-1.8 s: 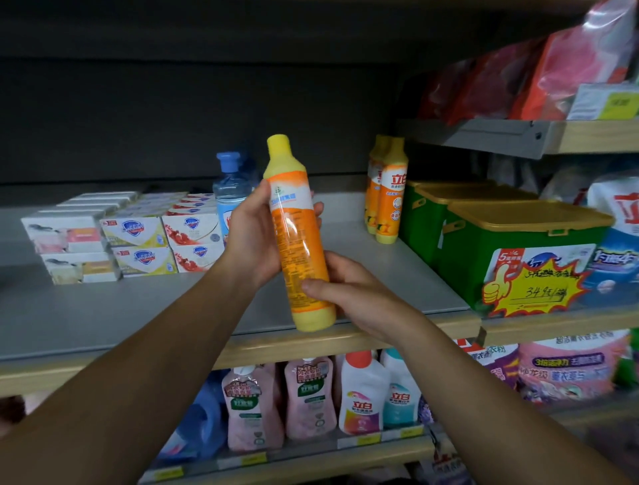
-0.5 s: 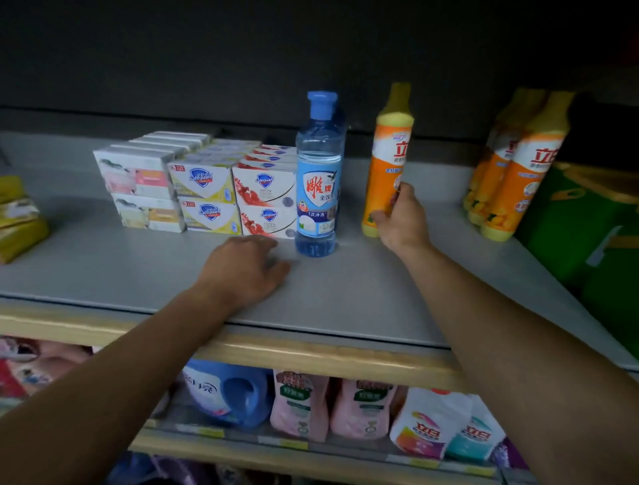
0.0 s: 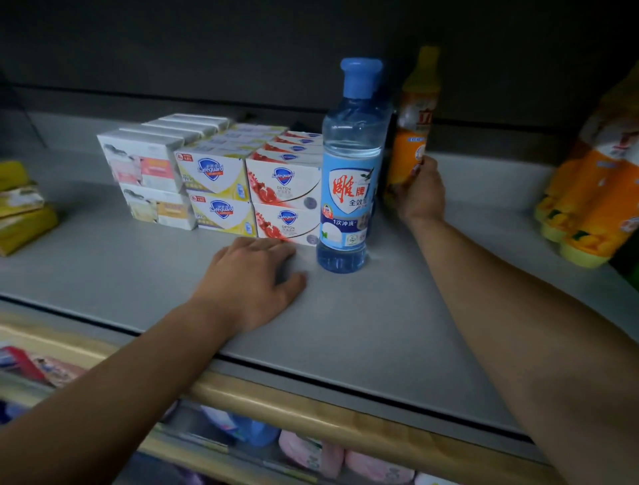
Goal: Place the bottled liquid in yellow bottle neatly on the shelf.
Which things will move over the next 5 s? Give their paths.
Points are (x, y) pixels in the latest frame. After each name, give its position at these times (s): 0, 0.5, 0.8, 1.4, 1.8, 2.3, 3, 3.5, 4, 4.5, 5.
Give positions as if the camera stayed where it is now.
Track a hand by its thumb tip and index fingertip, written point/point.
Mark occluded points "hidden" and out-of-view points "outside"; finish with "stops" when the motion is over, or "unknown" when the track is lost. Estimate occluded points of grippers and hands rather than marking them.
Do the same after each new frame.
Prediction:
yellow dish soap bottle with orange label: (609, 185) (609, 185) (609, 185) (609, 185) (609, 185) (609, 185) (637, 165) (590, 240) (572, 263) (507, 236) (507, 217)
left hand: (305, 274)/(294, 251) (304, 273)/(296, 246) (304, 274)/(296, 245) (305, 272)/(297, 246) (353, 289)/(358, 267) outside/(605, 188) outside/(620, 168) (638, 188)/(564, 211) (593, 226)/(554, 227) (496, 124)/(502, 157) (484, 140)/(499, 155)
right hand: (394, 184)/(415, 161) (381, 180)/(404, 170) (384, 188)/(408, 174) (390, 191)/(419, 184) (476, 282)/(489, 268) (588, 341)/(599, 322) (588, 341)/(598, 323) outside/(611, 266) (586, 321)/(577, 316) (560, 393)/(577, 288) (462, 350)/(523, 290)

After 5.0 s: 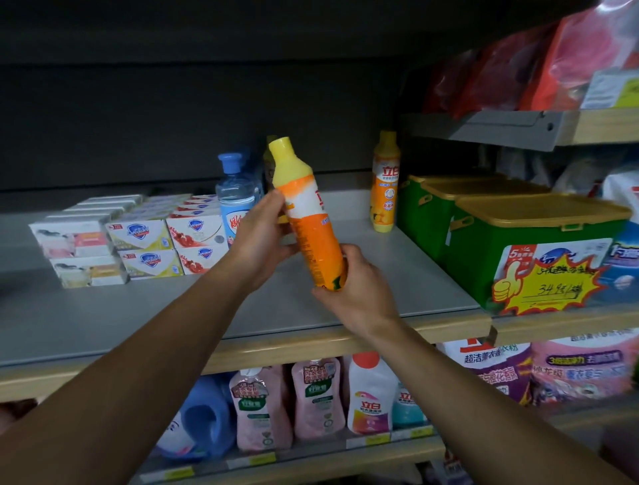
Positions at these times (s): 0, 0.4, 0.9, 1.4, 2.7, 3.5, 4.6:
yellow dish soap bottle with orange label: (309, 217) (309, 229) (310, 215) (286, 192) (275, 186) stops
yellow dish soap bottle with orange label: (385, 182) (385, 182) (385, 182) (385, 182) (385, 182) (385, 181) (337, 260)
left hand: (284, 187)/(297, 192) (296, 200)/(306, 192) (248, 275)/(251, 274) (224, 289)/(212, 288) (274, 278)/(274, 258) (394, 196)/(378, 194) (353, 260)/(341, 273)
right hand: (310, 285)/(330, 250) (312, 278)/(322, 247) (301, 261)/(317, 235) (280, 228)/(294, 213) (350, 262)/(360, 252) (383, 268)/(395, 261) (349, 185)/(347, 195)

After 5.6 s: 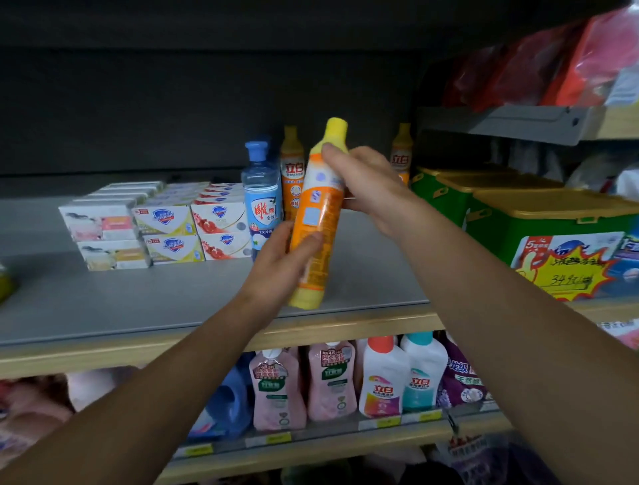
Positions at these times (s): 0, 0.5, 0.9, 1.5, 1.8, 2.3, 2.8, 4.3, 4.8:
yellow dish soap bottle with orange label: (318, 214) (303, 226) (310, 219) (318, 214) (319, 212) (307, 194) (295, 183) stops
left hand: (319, 230)/(313, 226) (288, 229)/(333, 246) (306, 228)/(316, 238) (276, 271)/(270, 259) (276, 291)/(259, 290) (274, 292)/(263, 284) (275, 291)/(265, 280) (391, 202)/(382, 199) (404, 195)/(391, 189)
right hand: (323, 145)/(330, 161) (318, 175)/(317, 174) (315, 162)/(321, 163) (321, 194)/(323, 160) (311, 226)/(320, 204) (303, 233)/(315, 212) (295, 221)/(303, 204) (400, 256)/(407, 251) (399, 255)/(406, 251)

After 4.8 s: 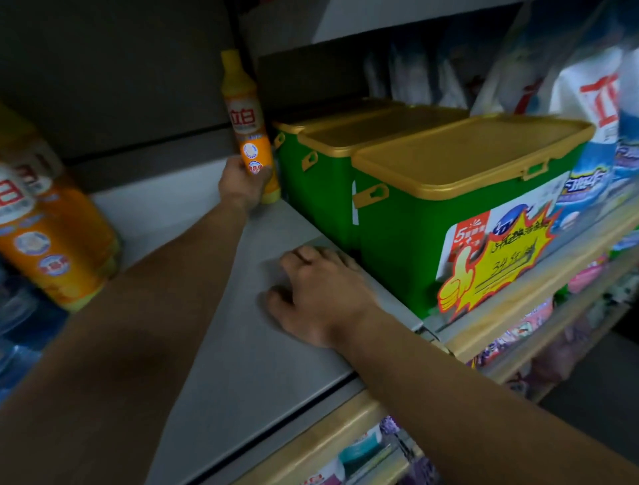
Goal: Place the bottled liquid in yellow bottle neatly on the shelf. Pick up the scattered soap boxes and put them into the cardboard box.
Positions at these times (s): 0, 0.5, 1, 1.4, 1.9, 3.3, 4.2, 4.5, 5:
yellow dish soap bottle with orange label: (250, 128) (237, 144) (155, 281) outside outside outside outside outside outside
left hand: (269, 168)/(250, 163) (254, 188)/(243, 187) (168, 337)/(180, 325) unknown
right hand: (266, 288)/(282, 267) (267, 291)/(280, 266) (188, 191)/(201, 194) (37, 226)/(90, 267) outside/(49, 312) (32, 336)/(65, 265) (36, 318)/(82, 274) (25, 398)/(76, 347) outside

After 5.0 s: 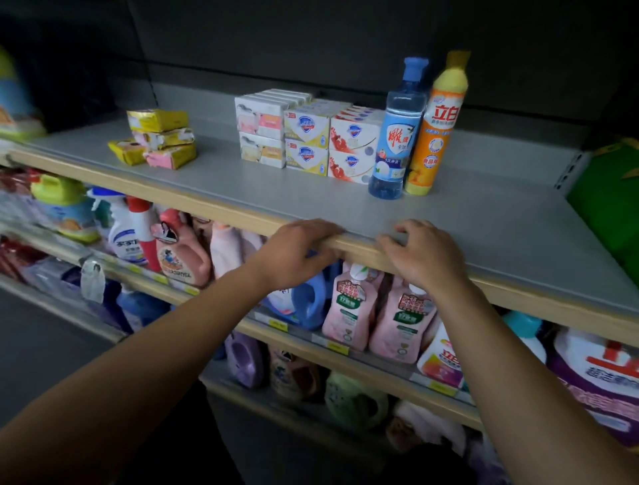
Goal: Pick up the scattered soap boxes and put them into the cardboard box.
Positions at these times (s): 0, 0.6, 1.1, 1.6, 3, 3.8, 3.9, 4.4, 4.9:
torn yellow and pink soap box: (128, 152) (128, 152) (134, 147) (67, 124) outside hidden hidden hidden hidden
yellow and pink soap box: (158, 120) (158, 120) (150, 121) (137, 87) outside hidden hidden hidden hidden
left hand: (333, 252)/(336, 230) (127, 144)/(109, 130) (143, 149)/(133, 137) (59, 127)/(71, 134) outside unknown
right hand: (381, 232)/(395, 223) (187, 144)/(202, 130) (145, 132)/(163, 111) (116, 87)/(131, 105) outside unknown

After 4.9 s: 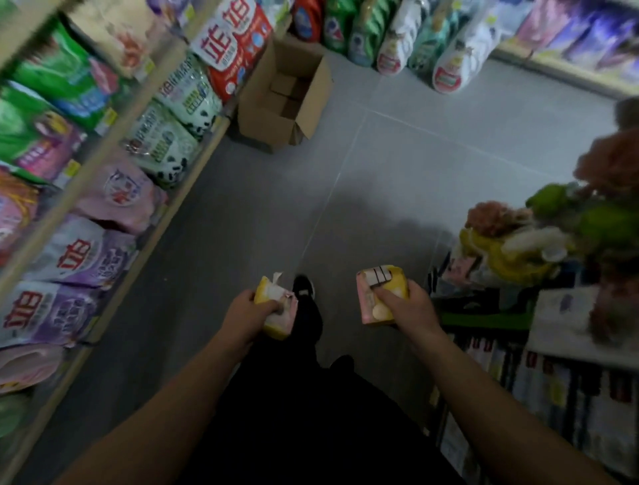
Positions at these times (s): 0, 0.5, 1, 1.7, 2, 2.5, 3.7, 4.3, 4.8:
torn yellow and pink soap box: (276, 307) (287, 115) (297, 48) (279, 58) (282, 106) (282, 123) (282, 123) hidden hidden
yellow and pink soap box: (382, 294) (392, 156) (377, 11) (301, 27) (290, 88) (285, 104) (285, 104) hidden hidden
left hand: (280, 306)/(270, 301) (292, 113)/(282, 112) (300, 38)/(289, 50) (278, 51)/(274, 59) (281, 101)/(276, 110) (281, 98)/(279, 106) (420, 94)/(415, 103) (407, 231)/(404, 229) (328, 388)/(323, 386)
right hand: (374, 285)/(383, 288) (389, 153)/(393, 156) (373, 9)/(375, 12) (298, 30)/(300, 28) (288, 88)/(289, 87) (286, 84)/(287, 84) (373, 51)/(373, 55) (327, 217)/(323, 221) (223, 353)/(223, 347)

